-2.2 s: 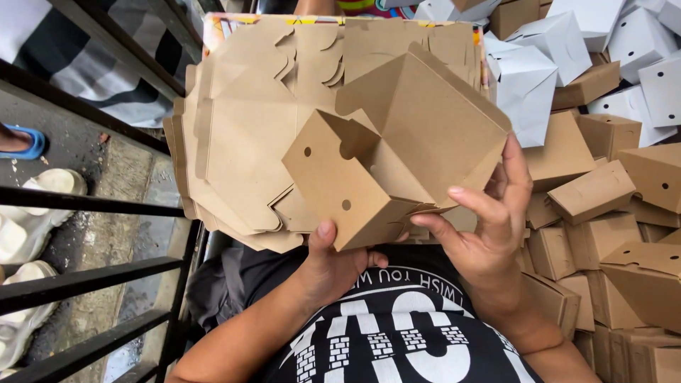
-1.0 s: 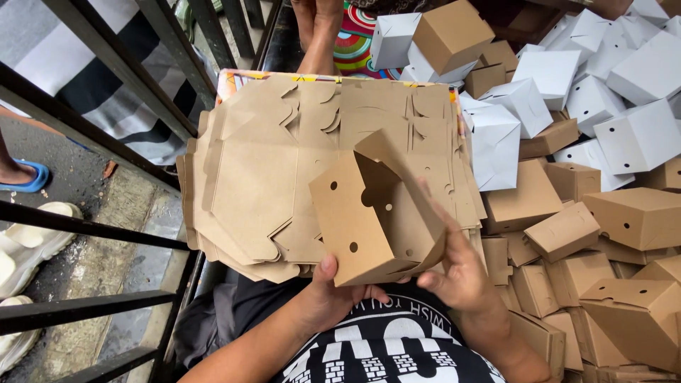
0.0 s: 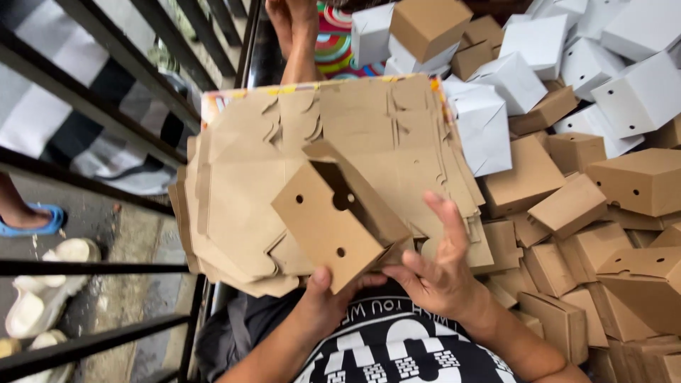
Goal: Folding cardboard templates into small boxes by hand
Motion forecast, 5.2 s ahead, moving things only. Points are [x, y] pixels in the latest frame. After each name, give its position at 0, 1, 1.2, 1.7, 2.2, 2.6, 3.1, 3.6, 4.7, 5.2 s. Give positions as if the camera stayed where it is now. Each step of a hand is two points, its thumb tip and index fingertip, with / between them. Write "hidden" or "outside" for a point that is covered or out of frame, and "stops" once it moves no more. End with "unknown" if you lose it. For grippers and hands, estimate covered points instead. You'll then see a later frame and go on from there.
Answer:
brown cardboard box: [340, 218] [372, 184] [368, 206] [325, 222] [348, 241] [341, 258] [345, 256] [345, 260] [373, 217] [378, 216]
left hand: [325, 269]/[365, 237] [350, 215]/[322, 170] [337, 239]/[308, 192] [281, 247]/[331, 213] [369, 309]/[297, 241] [375, 315]/[316, 238] [377, 313]/[321, 236] [376, 320]/[326, 239] [363, 271]/[304, 206] [361, 277]/[318, 202]
right hand: [388, 265]/[410, 259] [416, 177]/[415, 155] [379, 244]/[390, 188] [369, 274]/[384, 252] [455, 255]/[425, 180] [375, 284]/[404, 208] [393, 249]/[374, 249] [403, 236]/[392, 215] [366, 278]/[396, 196] [378, 265]/[407, 185]

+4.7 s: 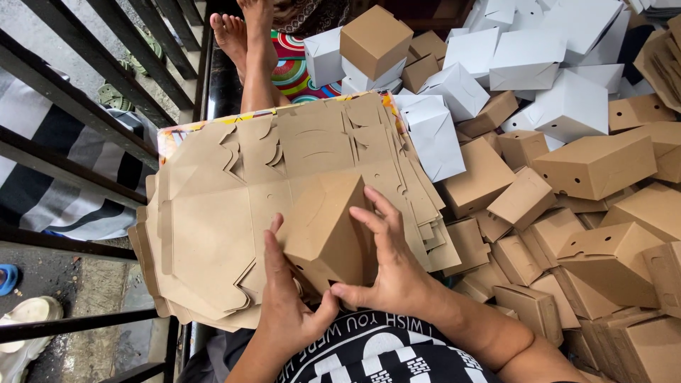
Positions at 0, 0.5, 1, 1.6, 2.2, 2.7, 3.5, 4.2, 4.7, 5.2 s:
brown cardboard box: [330, 234] [329, 237] [298, 239] [301, 249] [310, 243] [343, 241] [486, 159] [592, 98] stops
left hand: [332, 287]/[264, 231] [331, 293]/[278, 226] [328, 276]/[256, 207] [322, 276]/[258, 208] [326, 278]/[262, 212] [312, 274]/[284, 218] [346, 274]/[342, 242] [309, 238]/[312, 240] [325, 266]/[324, 264] [341, 290]/[331, 283]
right hand: [336, 294]/[355, 209] [346, 279]/[365, 198] [335, 274]/[357, 192] [337, 267]/[357, 194] [353, 244]/[362, 196] [384, 255]/[382, 201] [640, 164]/[671, 155] [421, 216]/[417, 192] [417, 206]/[408, 193] [379, 170]/[388, 154]

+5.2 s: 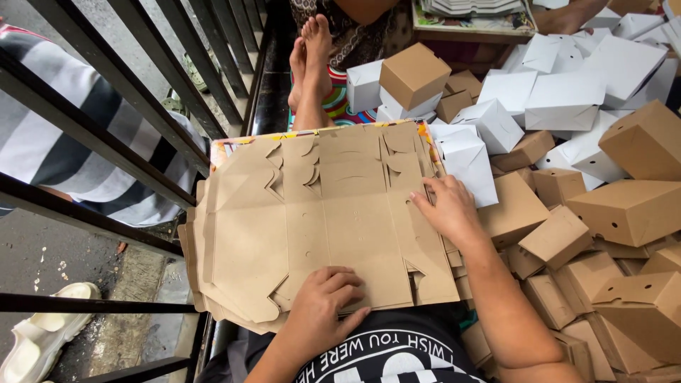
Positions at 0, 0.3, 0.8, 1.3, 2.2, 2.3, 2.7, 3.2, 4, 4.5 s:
flat brown cardboard template: [316, 218] [316, 220] [334, 224] [324, 228] [322, 247] [321, 246] [314, 246] [320, 236] [325, 218] [330, 204]
left hand: [371, 307]/[362, 299] [372, 307]/[364, 295] [338, 278]/[346, 265] [341, 253]/[342, 263] [358, 272]/[355, 277] [358, 272]/[357, 278] [365, 279]/[361, 287] [358, 247]/[357, 254] [371, 282]/[373, 271] [276, 365]/[305, 353]
right hand: [414, 195]/[423, 181] [413, 205]/[414, 202] [445, 188]/[435, 172] [450, 245]/[444, 244] [404, 266]/[406, 262] [405, 274]/[403, 269] [400, 287]/[396, 286] [424, 238]/[427, 242] [417, 251]/[418, 251] [448, 242]/[457, 220]

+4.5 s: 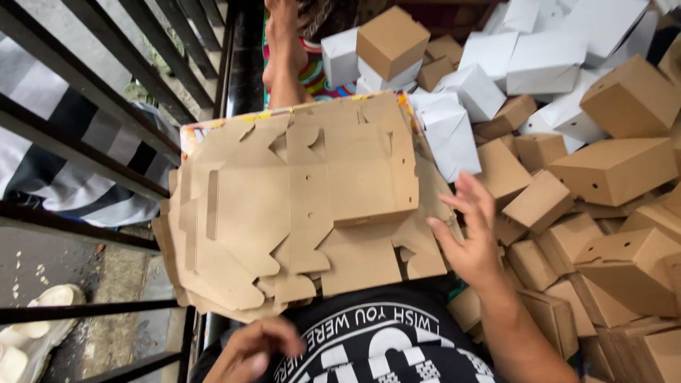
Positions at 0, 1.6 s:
left hand: [264, 358]/[295, 342] [243, 327]/[246, 321]
right hand: [434, 220]/[441, 197] [456, 290]/[457, 267]

